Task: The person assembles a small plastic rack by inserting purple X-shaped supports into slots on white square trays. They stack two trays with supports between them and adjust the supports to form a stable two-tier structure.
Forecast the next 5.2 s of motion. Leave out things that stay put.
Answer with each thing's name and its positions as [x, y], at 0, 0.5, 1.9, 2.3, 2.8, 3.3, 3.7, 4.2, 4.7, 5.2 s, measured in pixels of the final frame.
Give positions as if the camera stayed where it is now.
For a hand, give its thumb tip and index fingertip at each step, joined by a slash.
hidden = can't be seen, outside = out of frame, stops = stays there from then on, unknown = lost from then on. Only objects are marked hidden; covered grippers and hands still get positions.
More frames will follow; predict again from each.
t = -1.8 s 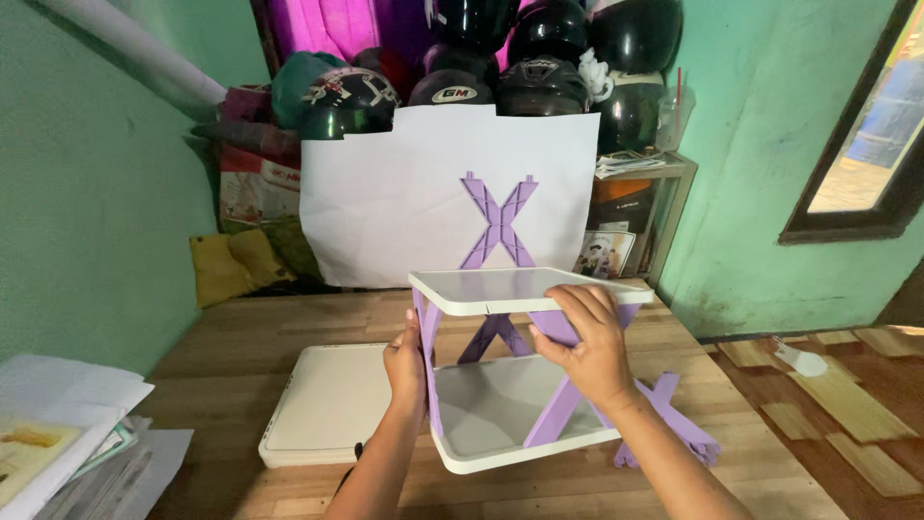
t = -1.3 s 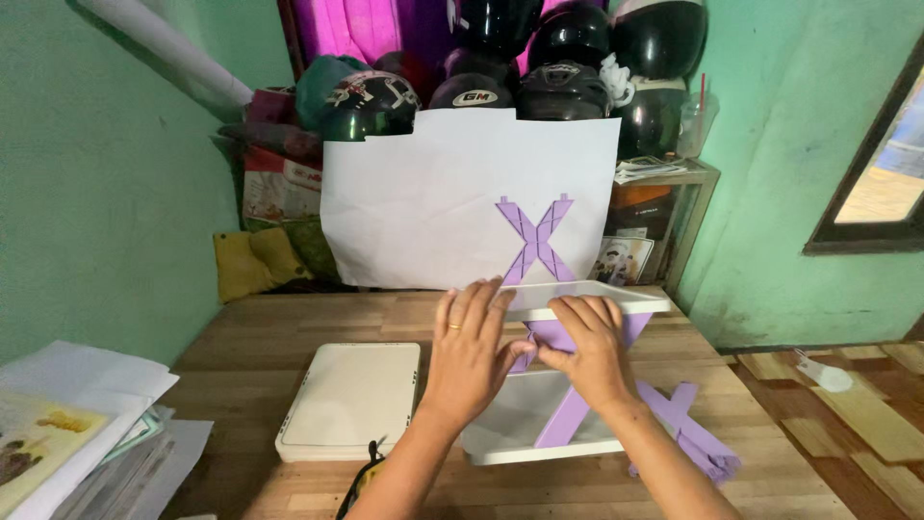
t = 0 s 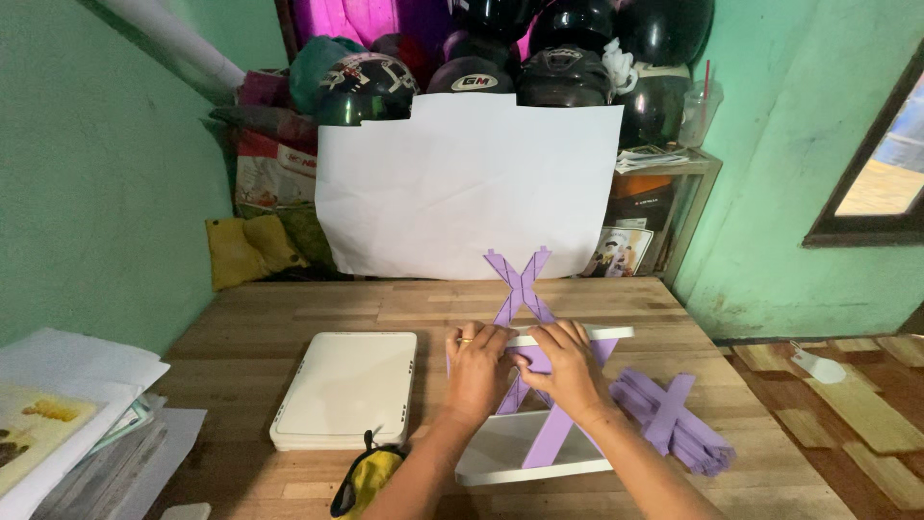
white tray rack with purple supports: [537, 378] [541, 384] [540, 389] [539, 386] [541, 385] [540, 384] [534, 386] [527, 386] [503, 370] [496, 350]
left hand: [521, 358]/[514, 335] [531, 361]/[521, 340] [536, 373]/[522, 339] [534, 373]/[522, 335] [534, 379]/[511, 330] [535, 379]/[513, 334] [529, 382]/[513, 337] [444, 316]/[443, 319] [412, 336]/[417, 340] [439, 342]/[425, 339]
right hand: [520, 362]/[532, 331] [533, 386]/[543, 331] [534, 381]/[548, 338] [531, 383]/[545, 334] [589, 389]/[588, 338] [600, 376]/[594, 338] [532, 400]/[536, 334] [528, 391]/[524, 343] [551, 382]/[545, 339] [579, 336]/[563, 341]

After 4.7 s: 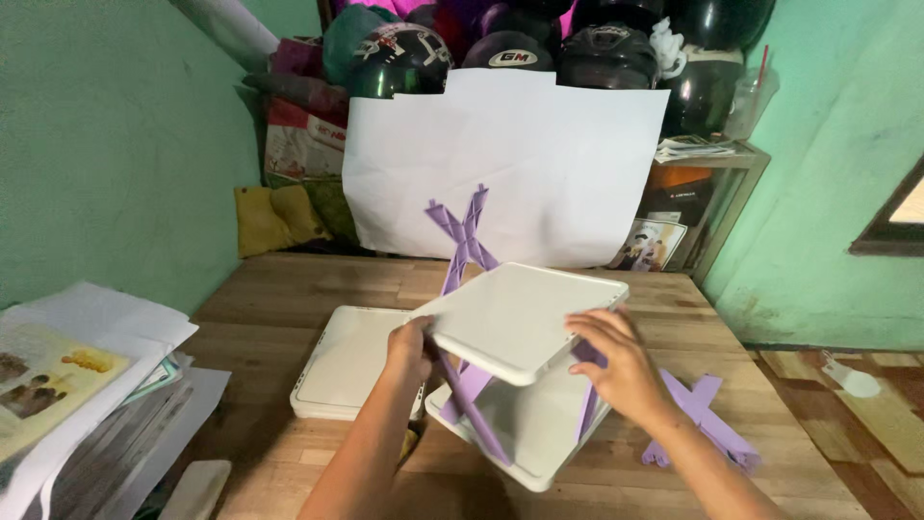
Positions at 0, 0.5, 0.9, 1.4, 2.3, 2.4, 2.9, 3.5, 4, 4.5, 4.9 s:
white tray rack with purple supports: [520, 355] [513, 335] [520, 340] [527, 351] stops
purple X-shaped support: [693, 406] [693, 406] [693, 406] [693, 406] [690, 403] [693, 401] [709, 385] [579, 309] [536, 325] [538, 335] [538, 343]
left hand: [429, 315]/[435, 320] [457, 323]/[443, 320] [480, 356]/[462, 348] [491, 375]/[474, 370] [569, 409]/[568, 404] [568, 409]/[569, 404] [557, 403]/[562, 399] [523, 355]/[524, 335] [489, 364]/[494, 349] [491, 373]/[497, 361] [490, 377]/[497, 365]
right hand: [570, 371]/[567, 327] [600, 326]/[584, 330] [588, 368]/[587, 366] [592, 378]/[591, 377] [724, 449]/[719, 427] [723, 446]/[717, 418] [724, 428]/[729, 422] [592, 365]/[601, 339] [564, 366]/[564, 345] [565, 373]/[568, 357] [566, 375]/[570, 363]

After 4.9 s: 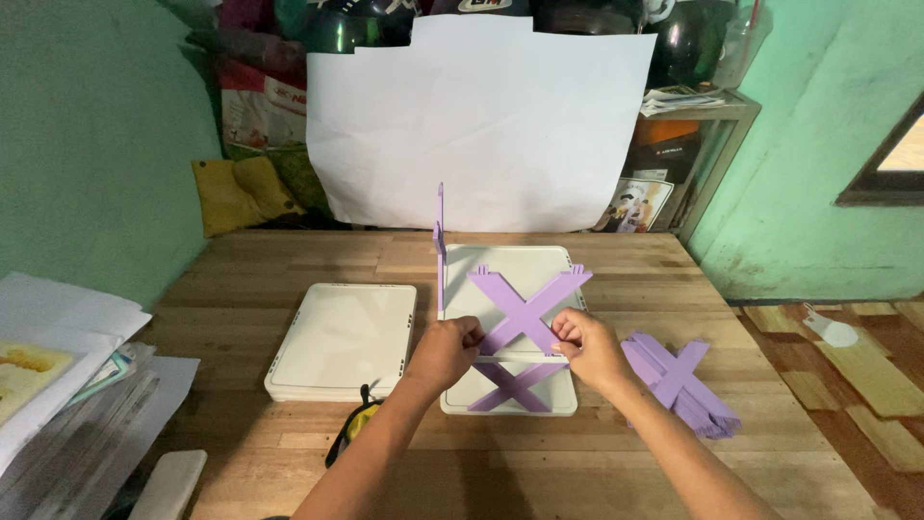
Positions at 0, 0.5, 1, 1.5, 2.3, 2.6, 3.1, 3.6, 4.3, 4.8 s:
purple X-shaped support: [523, 313] [525, 314] [520, 311] [526, 306] [523, 268] [518, 264] [522, 262] [519, 268] [525, 257] [514, 263]
left hand: [473, 351]/[481, 338] [475, 349]/[478, 338] [440, 329]/[422, 345] [469, 327]/[492, 341] [474, 291]/[498, 313] [470, 288]/[490, 304] [470, 288]/[487, 303] [470, 294]/[492, 314] [533, 305]/[483, 278] [541, 285]/[498, 276]
right hand: [552, 345]/[556, 332] [555, 345]/[560, 334] [589, 329]/[592, 351] [575, 319]/[549, 330] [564, 289]/[536, 299] [565, 288]/[541, 296] [564, 293]/[542, 296] [563, 293]/[534, 306] [572, 287]/[540, 294] [554, 292]/[532, 295]

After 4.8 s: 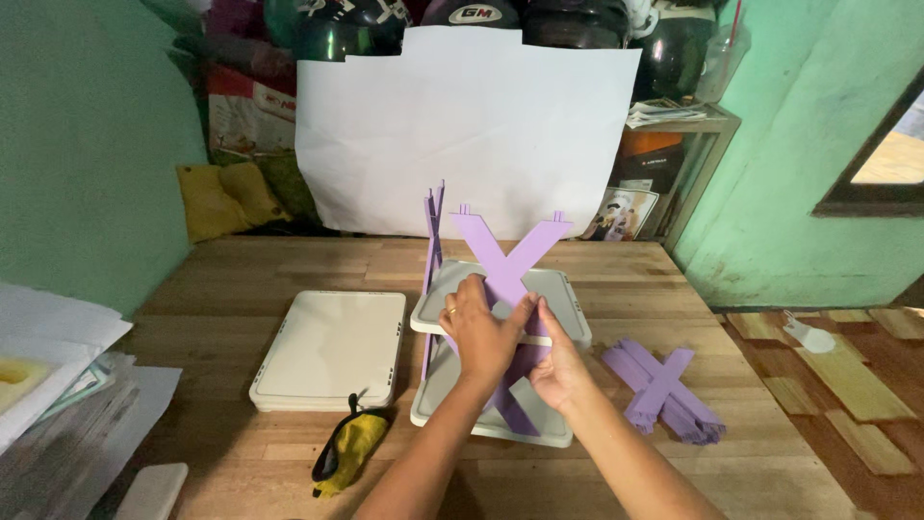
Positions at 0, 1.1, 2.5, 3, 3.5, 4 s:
purple X-shaped support: [505, 274] [502, 278] [519, 276] [524, 287] [528, 290] [512, 303]
left hand: [533, 297]/[489, 288] [476, 294]/[450, 290] [463, 298]/[488, 312] [473, 312]/[483, 314] [475, 313]/[481, 317] [459, 316]/[474, 320]
right hand: [546, 303]/[523, 306] [539, 303]/[519, 306] [502, 302]/[507, 294] [496, 315]/[507, 310] [498, 318]/[507, 315] [557, 295]/[544, 304]

